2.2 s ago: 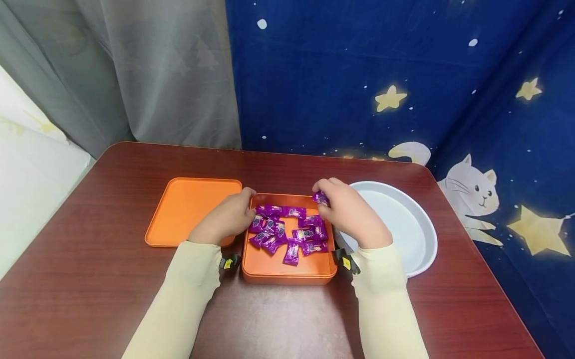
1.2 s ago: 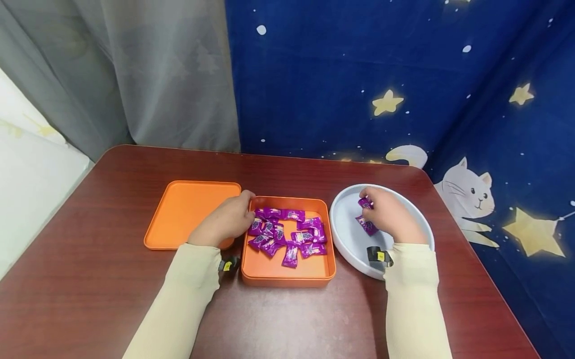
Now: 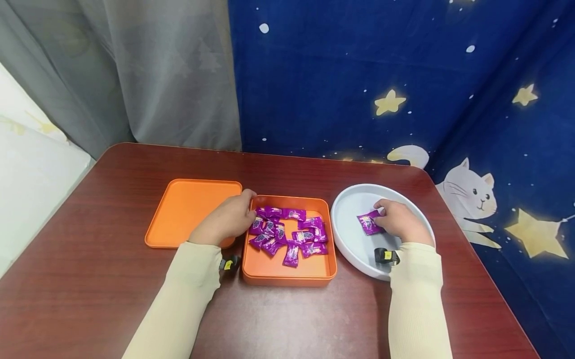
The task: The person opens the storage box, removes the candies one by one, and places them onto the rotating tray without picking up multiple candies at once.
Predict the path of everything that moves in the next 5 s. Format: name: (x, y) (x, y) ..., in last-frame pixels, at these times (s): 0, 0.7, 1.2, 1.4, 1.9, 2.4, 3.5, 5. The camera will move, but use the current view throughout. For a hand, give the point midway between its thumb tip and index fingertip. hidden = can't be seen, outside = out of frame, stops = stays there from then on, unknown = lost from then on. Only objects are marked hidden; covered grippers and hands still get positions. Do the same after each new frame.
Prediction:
purple wrapped candy: (292, 254) (292, 254) (292, 254) (292, 254) (292, 254) (292, 254) (291, 254) (292, 238)
right hand: (371, 216) (374, 209) (352, 204) (341, 204) (308, 210) (291, 216) (285, 246) (285, 240)

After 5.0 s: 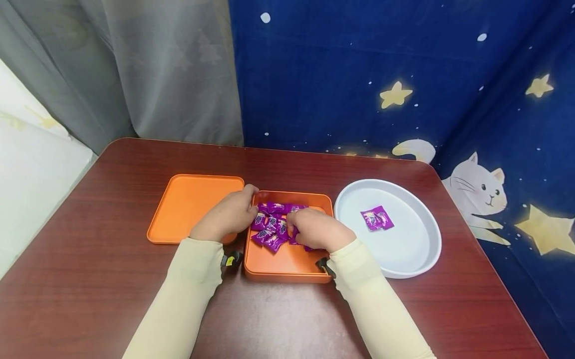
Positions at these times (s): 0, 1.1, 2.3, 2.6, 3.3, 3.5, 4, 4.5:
purple wrapped candy: (295, 236) (294, 221) (327, 198) (352, 194) (378, 206) (378, 207) (381, 220) (382, 222)
right hand: (288, 239) (288, 222) (320, 203) (345, 200) (373, 209) (373, 210) (375, 210) (377, 204)

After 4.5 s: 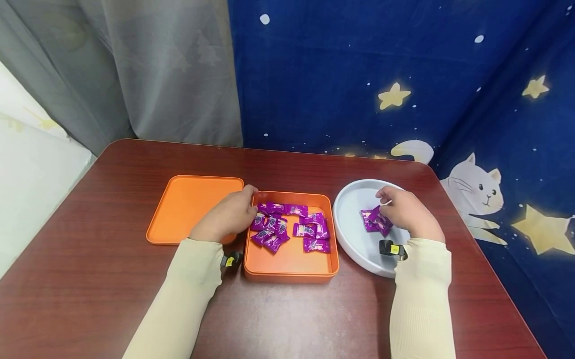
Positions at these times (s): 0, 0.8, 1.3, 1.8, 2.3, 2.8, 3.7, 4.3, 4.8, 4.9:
purple wrapped candy: (305, 230) (305, 230) (305, 230) (305, 230) (305, 230) (297, 229) (295, 226) stops
right hand: (375, 205) (335, 201) (302, 210) (289, 220) (289, 230) (292, 233) (289, 228) stops

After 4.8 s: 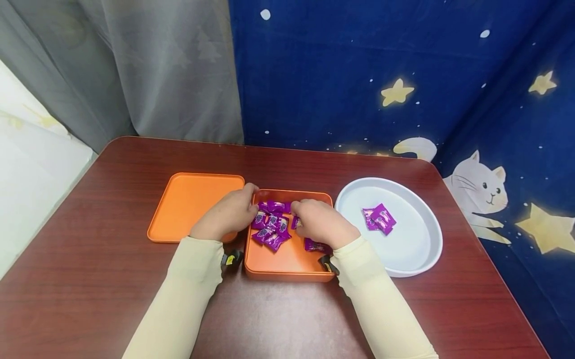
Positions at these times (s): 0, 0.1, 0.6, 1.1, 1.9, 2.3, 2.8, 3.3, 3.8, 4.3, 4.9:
purple wrapped candy: (296, 222) (296, 223) (297, 221) (302, 215) (318, 210) (334, 204) (358, 202) (378, 204) (381, 209) stops
right hand: (290, 226) (290, 225) (291, 224) (295, 217) (309, 211) (327, 207) (353, 207) (374, 207) stops

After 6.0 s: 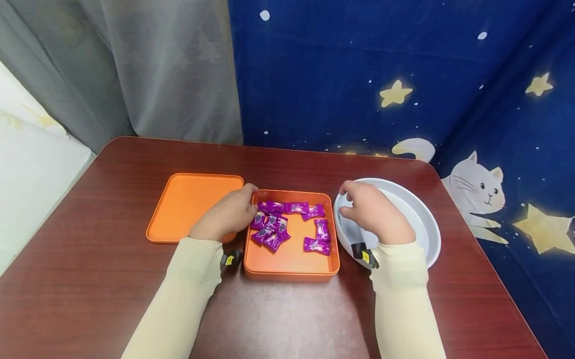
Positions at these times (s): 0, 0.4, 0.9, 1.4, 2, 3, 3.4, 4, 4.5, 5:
right hand: (336, 204) (316, 208) (298, 214) (289, 218) (274, 229) (285, 237) (282, 236) (282, 233) stops

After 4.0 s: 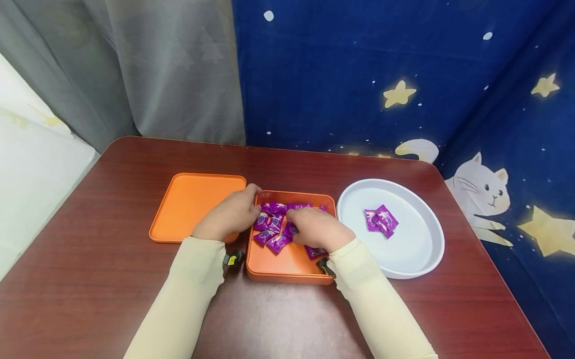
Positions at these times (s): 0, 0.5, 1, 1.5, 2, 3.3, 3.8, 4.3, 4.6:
purple wrapped candy: (291, 230) (291, 229) (293, 227) (295, 221) (304, 213) (379, 201) (390, 208) stops
right hand: (285, 234) (284, 231) (286, 230) (286, 226) (297, 217) (374, 206) (386, 212) stops

